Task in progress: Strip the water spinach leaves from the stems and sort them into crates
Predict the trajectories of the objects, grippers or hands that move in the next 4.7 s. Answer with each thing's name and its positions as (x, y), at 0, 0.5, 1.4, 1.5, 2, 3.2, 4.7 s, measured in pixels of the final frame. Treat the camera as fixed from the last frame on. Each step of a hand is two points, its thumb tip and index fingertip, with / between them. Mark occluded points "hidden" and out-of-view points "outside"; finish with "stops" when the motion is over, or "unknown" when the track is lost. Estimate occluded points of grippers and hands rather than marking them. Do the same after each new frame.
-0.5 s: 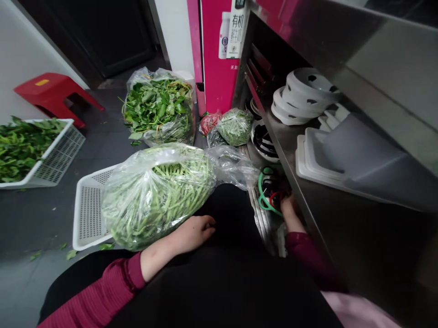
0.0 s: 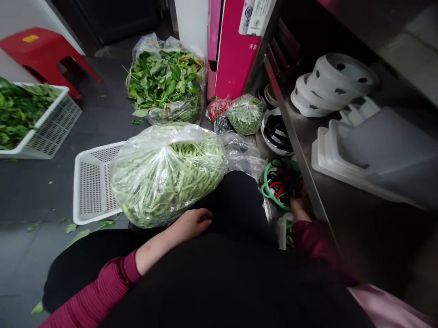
red and grey handled scissors: (279, 190) (279, 190) (275, 163) (269, 161) (210, 207) (189, 218) (161, 173)
clear plastic bag of long green beans: (169, 174) (169, 174) (169, 174) (169, 174) (169, 174) (174, 183) (181, 185)
left hand: (210, 222)/(213, 218) (205, 221)/(209, 218) (263, 188)/(258, 179) (256, 183)/(251, 174) (198, 235)/(196, 222) (208, 237)/(206, 223) (177, 179)/(178, 178)

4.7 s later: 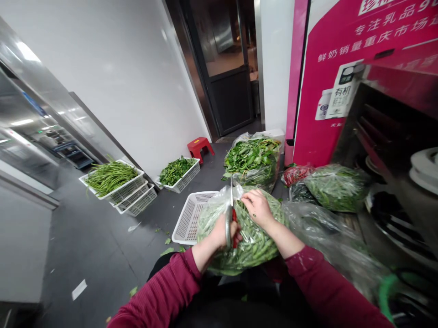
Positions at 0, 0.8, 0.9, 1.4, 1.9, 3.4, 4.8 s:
red and grey handled scissors: (231, 217) outside outside hidden hidden hidden hidden
clear plastic bag of long green beans: (241, 231) (245, 223) (245, 223) (241, 230) (233, 231) (241, 218) (235, 234)
left hand: (239, 226)/(240, 226) (341, 317)/(347, 303) (312, 301)/(320, 301) (233, 215)/(234, 200) (200, 259)/(205, 248) unknown
right hand: (244, 199)/(243, 203) (392, 298)/(373, 296) (421, 307)/(400, 314) (382, 279)/(395, 274) (269, 200)/(266, 197) (284, 187)/(288, 187) (244, 245)/(245, 253)

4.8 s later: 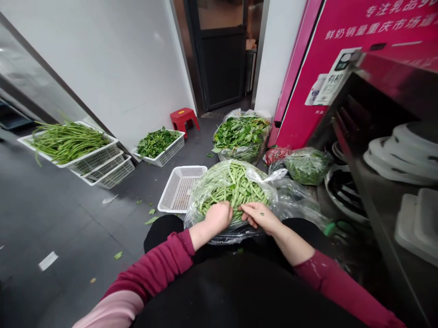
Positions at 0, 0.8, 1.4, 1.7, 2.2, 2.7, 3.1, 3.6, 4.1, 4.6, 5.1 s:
bunch of snapped green bean pieces: (237, 207) (242, 207) (241, 196) (243, 218) (256, 221) (264, 193) (260, 191) (261, 205) (259, 212) (246, 221) (247, 215)
left hand: (234, 208)/(231, 212) (242, 187)/(240, 193) (230, 188)/(227, 190) (236, 201)/(233, 201) (247, 225)/(244, 228) (222, 200)/(224, 201) (231, 199)/(234, 194) (222, 173)/(225, 179) (212, 171)/(215, 176) (240, 213)/(243, 215) (227, 182)/(223, 183)
right hand: (240, 205)/(240, 212) (248, 222)/(239, 224) (255, 199)/(259, 210) (237, 204)/(237, 215) (247, 198)/(249, 211) (252, 196)/(257, 199) (251, 194)/(256, 198) (251, 194)/(250, 195) (251, 202)/(251, 207) (236, 195)/(242, 200) (238, 197)/(243, 208)

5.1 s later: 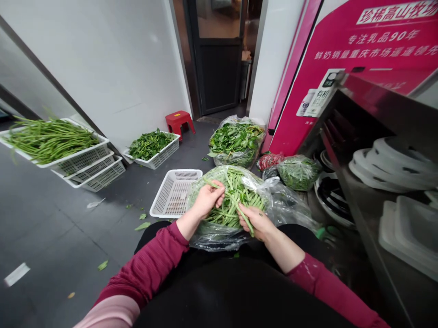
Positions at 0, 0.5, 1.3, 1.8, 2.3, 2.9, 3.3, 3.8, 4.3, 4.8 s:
bunch of snapped green bean pieces: (246, 220) (250, 218) (250, 223) (252, 243) (253, 199) (253, 222) (258, 209) (252, 231) (254, 239) (269, 241)
left hand: (227, 187)/(223, 188) (242, 209)/(241, 210) (248, 224)/(251, 225) (235, 225)/(234, 228) (231, 202)/(233, 202) (248, 207)/(241, 208) (229, 198)/(224, 198) (226, 187)/(226, 192) (251, 239)/(250, 245) (220, 212)/(228, 206)
right hand: (238, 202)/(242, 213) (246, 196)/(248, 206) (246, 199)/(248, 212) (238, 224)/(238, 230) (251, 200)/(253, 200) (242, 224)/(248, 229) (247, 196)/(252, 203) (239, 218)/(234, 219) (240, 217)/(242, 224) (257, 226)/(260, 228)

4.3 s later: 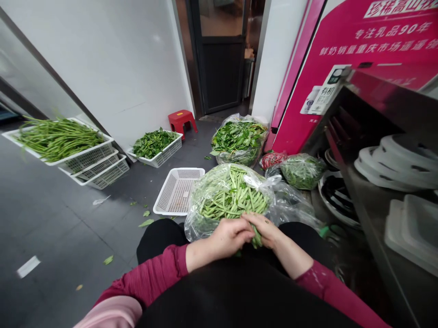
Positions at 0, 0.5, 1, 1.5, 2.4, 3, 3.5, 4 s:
bunch of snapped green bean pieces: (255, 236) (271, 239) (244, 227) (254, 216) (257, 229) (254, 223) (250, 237) (250, 208)
left hand: (253, 235)/(252, 242) (222, 209)/(230, 204) (231, 216)/(227, 220) (232, 219)/(233, 215) (228, 178)/(227, 182) (242, 203)/(239, 211) (239, 207)/(236, 213) (229, 213)/(235, 207)
right hand: (242, 214)/(244, 222) (259, 224)/(262, 226) (232, 208)/(234, 212) (241, 203)/(245, 204) (247, 210)/(248, 218) (249, 204)/(250, 210) (239, 213)/(237, 219) (244, 189)/(247, 193)

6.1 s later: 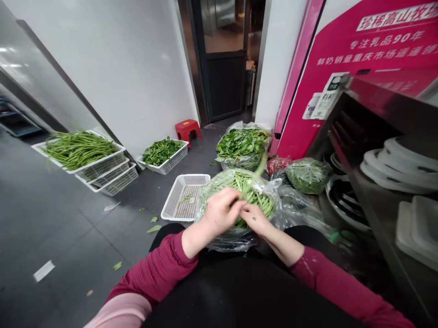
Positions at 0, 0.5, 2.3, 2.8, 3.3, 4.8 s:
long green bean: (255, 180) (229, 193) hidden hidden (280, 222) (249, 223)
right hand: (239, 211)/(243, 219) (237, 208)/(232, 213) unknown

